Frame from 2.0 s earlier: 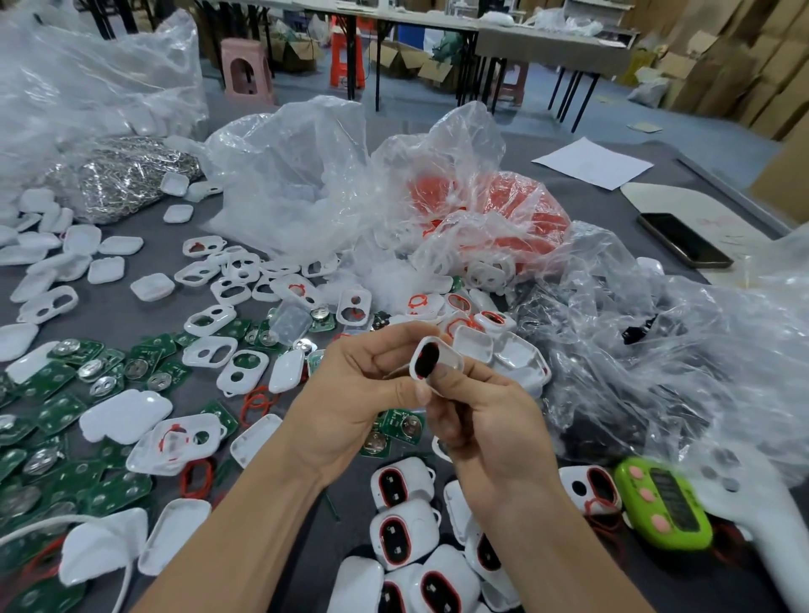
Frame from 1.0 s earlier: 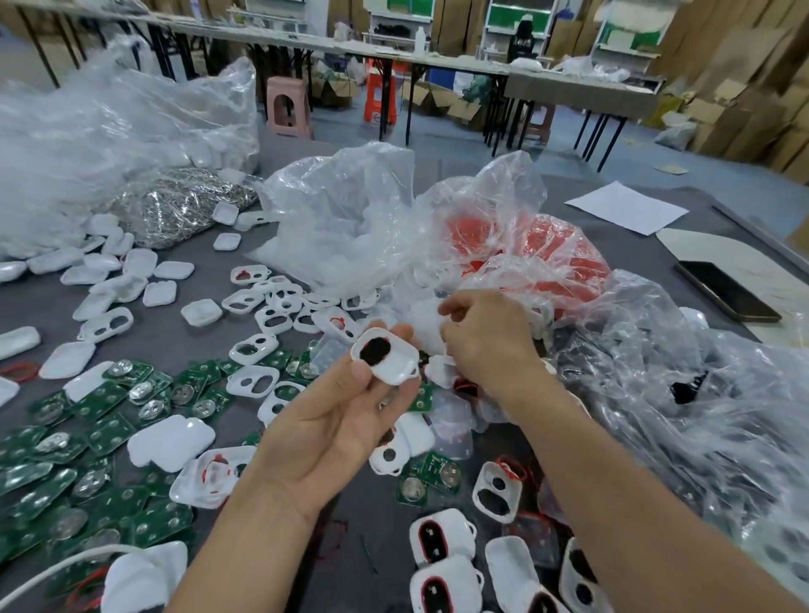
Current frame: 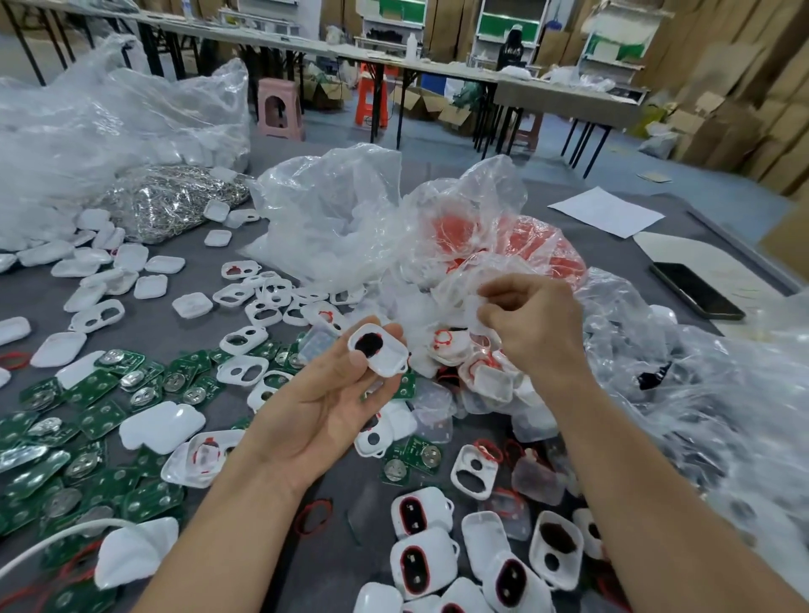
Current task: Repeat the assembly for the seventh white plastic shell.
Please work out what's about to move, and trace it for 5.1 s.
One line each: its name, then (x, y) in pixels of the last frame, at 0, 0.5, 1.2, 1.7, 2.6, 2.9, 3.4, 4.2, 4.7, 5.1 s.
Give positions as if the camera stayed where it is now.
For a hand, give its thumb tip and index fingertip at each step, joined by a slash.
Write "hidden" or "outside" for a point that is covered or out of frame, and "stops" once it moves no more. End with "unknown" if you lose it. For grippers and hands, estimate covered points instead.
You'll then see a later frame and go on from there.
white plastic shell with black lens: (378, 350) (422, 385) (442, 400) (435, 391) (434, 389) (370, 347) (321, 323) (397, 365) (413, 375) (436, 409)
translucent plastic insert: (480, 316) (440, 388) (442, 399) (435, 390) (434, 387) (370, 347) (321, 323) (397, 364) (414, 373) (436, 407)
green circuit board: hidden hidden hidden hidden hidden (403, 384) (403, 384) (446, 396) (446, 399) (456, 402)
left hand: (376, 354)/(387, 319) (434, 419)/(433, 362) (450, 409)/(460, 368) (442, 401)/(455, 360) (437, 389)/(448, 358) (360, 344)/(382, 323) (308, 320)/(333, 300) (398, 362)/(414, 339) (414, 367)/(430, 344) (439, 387)/(460, 380)
right hand: (481, 312)/(477, 291) (445, 383)/(449, 379) (440, 383)/(447, 377) (442, 384)/(451, 387) (437, 392)/(444, 396) (466, 363)/(464, 361) (428, 356)/(406, 346) (456, 412)/(457, 399) (454, 403)/(461, 379) (462, 407)/(471, 393)

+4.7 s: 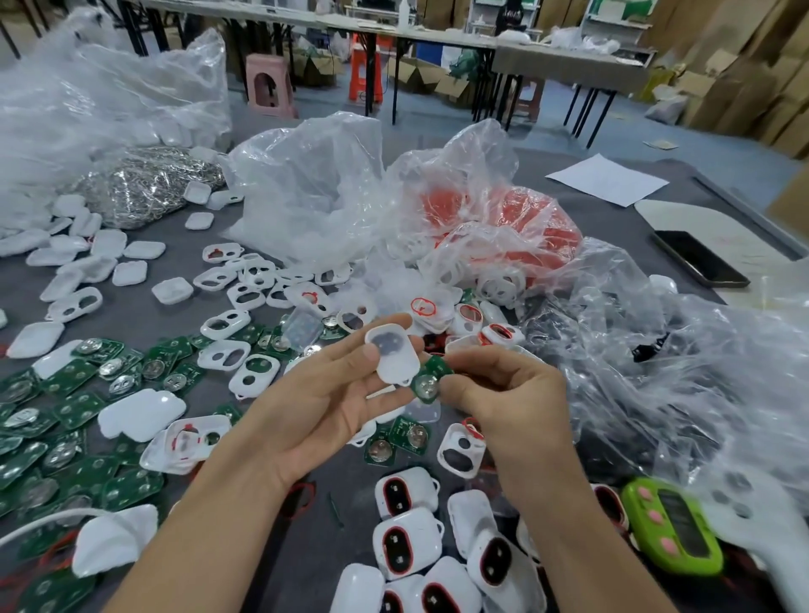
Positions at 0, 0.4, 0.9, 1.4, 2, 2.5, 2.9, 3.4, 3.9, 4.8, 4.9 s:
white plastic shell with black lens: (392, 354) (417, 389) (418, 394) (414, 386) (409, 380) (412, 381) (412, 380) (412, 385) (410, 373) (412, 375) (417, 380)
translucent plastic insert: (392, 353) (417, 386) hidden hidden (407, 377) hidden hidden hidden hidden hidden hidden
green circuit board: (430, 378) (437, 380) (422, 391) (415, 382) (424, 366) (414, 376) (414, 376) (414, 381) (409, 370) (411, 372) (417, 375)
left hand: (389, 346)/(411, 322) (416, 366)/(444, 358) (413, 373)/(447, 368) (408, 366)/(442, 363) (412, 364)/(438, 355) (414, 367)/(438, 352) (411, 367)/(440, 353) (417, 367)/(440, 355) (409, 357)/(432, 347) (400, 367)/(429, 344) (419, 374)/(438, 350)
right hand: (438, 382)/(444, 357) (442, 385)/(450, 371) (434, 382)/(435, 373) (427, 381)/(424, 361) (434, 384)/(438, 361) (420, 389)/(421, 368) (423, 389)/(424, 368) (422, 395)/(419, 374) (454, 370)/(449, 348) (474, 355)/(464, 345) (464, 362)/(453, 350)

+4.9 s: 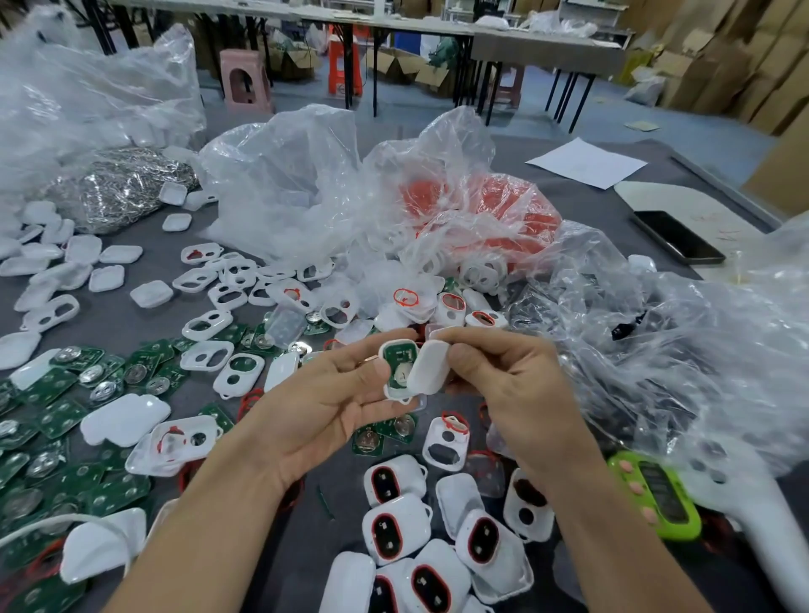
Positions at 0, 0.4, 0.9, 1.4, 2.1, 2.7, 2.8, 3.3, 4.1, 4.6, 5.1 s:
white plastic shell with black lens: (399, 369) (410, 374) (413, 374) (409, 383) (403, 368) (400, 379) (403, 376) (404, 367) (421, 380) stops
white plastic back cover: (429, 367) (413, 378) (413, 374) (409, 383) (403, 368) (401, 379) (403, 376) (404, 367) hidden hidden hidden
left hand: (400, 363)/(419, 338) (409, 376)/(426, 343) (410, 369)/(429, 342) (411, 372)/(434, 347) (405, 354)/(409, 340) (402, 352)/(402, 340) (407, 354)/(404, 340) (398, 363)/(402, 340) (412, 372)/(425, 349) stops
right hand: (444, 349)/(432, 337) (423, 358)/(421, 338) (417, 349)/(427, 337) (410, 350)/(430, 347) (411, 371)/(413, 364) (411, 374)/(412, 377) (415, 370)/(414, 369) (418, 372)/(416, 356) (421, 373)/(398, 372) (404, 397)/(382, 371) (411, 401)/(389, 371)

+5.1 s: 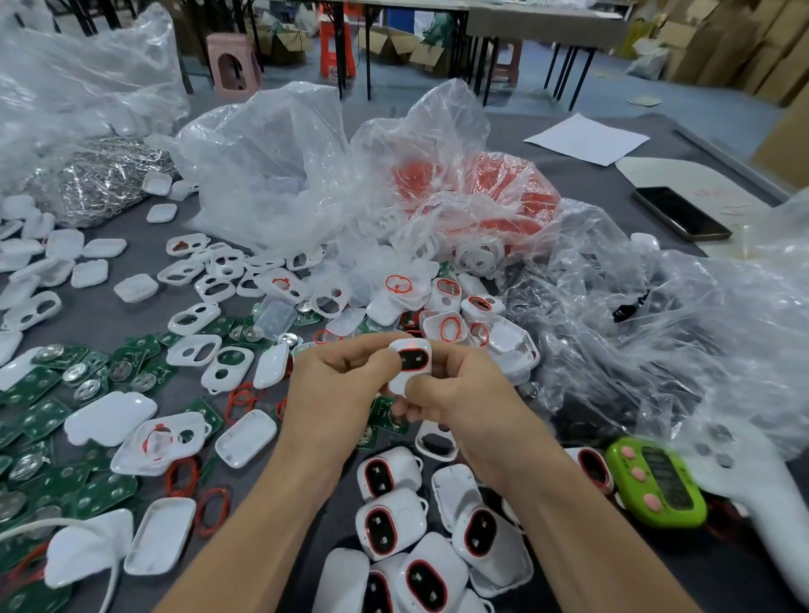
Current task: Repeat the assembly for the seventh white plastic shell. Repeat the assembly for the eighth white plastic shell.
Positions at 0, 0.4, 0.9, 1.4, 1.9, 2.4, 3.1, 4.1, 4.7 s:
white plastic shell with black lens: (410, 365) (408, 365) (407, 369) (404, 374) (408, 377) (430, 403) outside stops
left hand: (399, 355)/(415, 339) (394, 352)/(413, 339) (394, 366)/(418, 340) (411, 355)/(414, 342) (378, 350)/(416, 352) (328, 332)/(368, 333) (313, 343)/(334, 308) (260, 356)/(265, 289) (217, 371)/(172, 295)
right hand: (405, 392)/(381, 361) (403, 391)/(380, 363) (404, 363)/(381, 358) (403, 389)/(373, 370) (408, 406)/(384, 373) (435, 436)/(422, 397) (464, 460)/(431, 437) (387, 388)/(386, 377) (362, 363)/(326, 329)

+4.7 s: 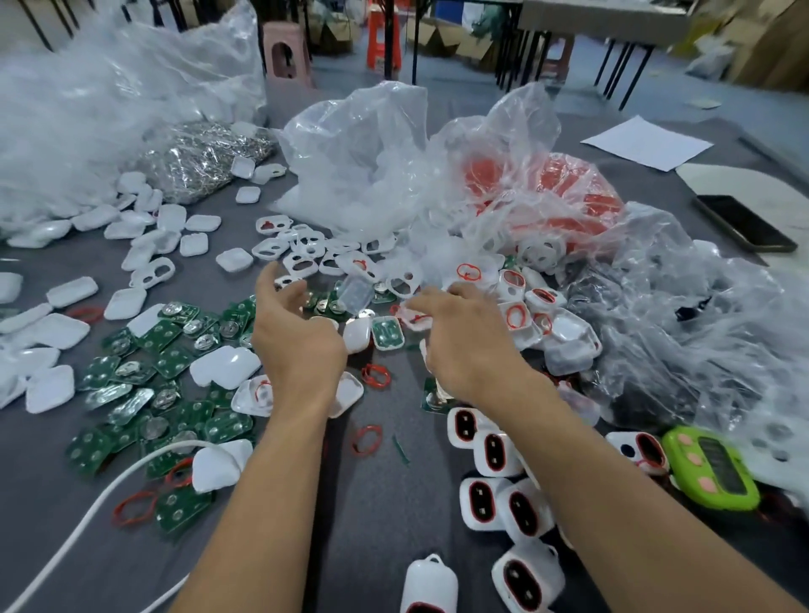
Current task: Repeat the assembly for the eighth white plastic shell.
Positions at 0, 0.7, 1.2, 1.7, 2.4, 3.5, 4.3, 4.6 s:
white plastic shell with open holes: (402, 279) (380, 259) (364, 244) (425, 309) (367, 308) (464, 342) stops
left hand: (310, 335)/(277, 266) (299, 319)/(277, 271) (331, 282)/(340, 263) (433, 328)/(442, 305) (359, 308)/(368, 270) (466, 350)/(472, 335) stops
right hand: (437, 339)/(404, 307) (340, 270)/(335, 257) (385, 223)/(367, 227) (426, 283)/(410, 279) (408, 313)/(392, 314) (490, 355)/(473, 340) (493, 351)/(482, 332) (497, 348)/(486, 340)

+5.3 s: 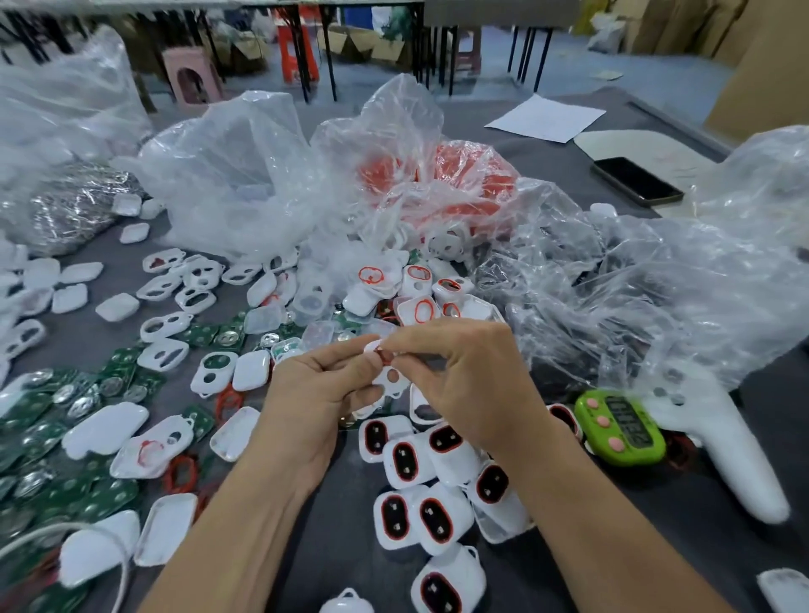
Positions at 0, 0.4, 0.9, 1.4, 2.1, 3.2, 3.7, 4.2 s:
white plastic shell with open holes: (386, 367) (380, 395) (385, 393) (392, 342) (339, 359) (368, 360) (382, 355) (384, 352)
red oval ring: (384, 356) (376, 380) (383, 382) (395, 341) (342, 347) (366, 348) (377, 343) (379, 340)
clear plastic bag of black lenses: (589, 293) (589, 293) (589, 293) (589, 293) (589, 293) (613, 290) stops
left hand: (379, 360)/(382, 342) (370, 381)/(387, 364) (384, 391)/(393, 361) (394, 343)/(397, 317) (347, 325)/(379, 333) (350, 335)/(389, 332) (377, 338)/(388, 324) (372, 338)/(391, 324)
right hand: (395, 353)/(379, 340) (382, 379)/(377, 368) (378, 389)/(381, 378) (397, 350)/(394, 337) (608, 276)/(607, 275) (567, 297)/(558, 306) (431, 311)/(425, 299) (431, 318)/(413, 314)

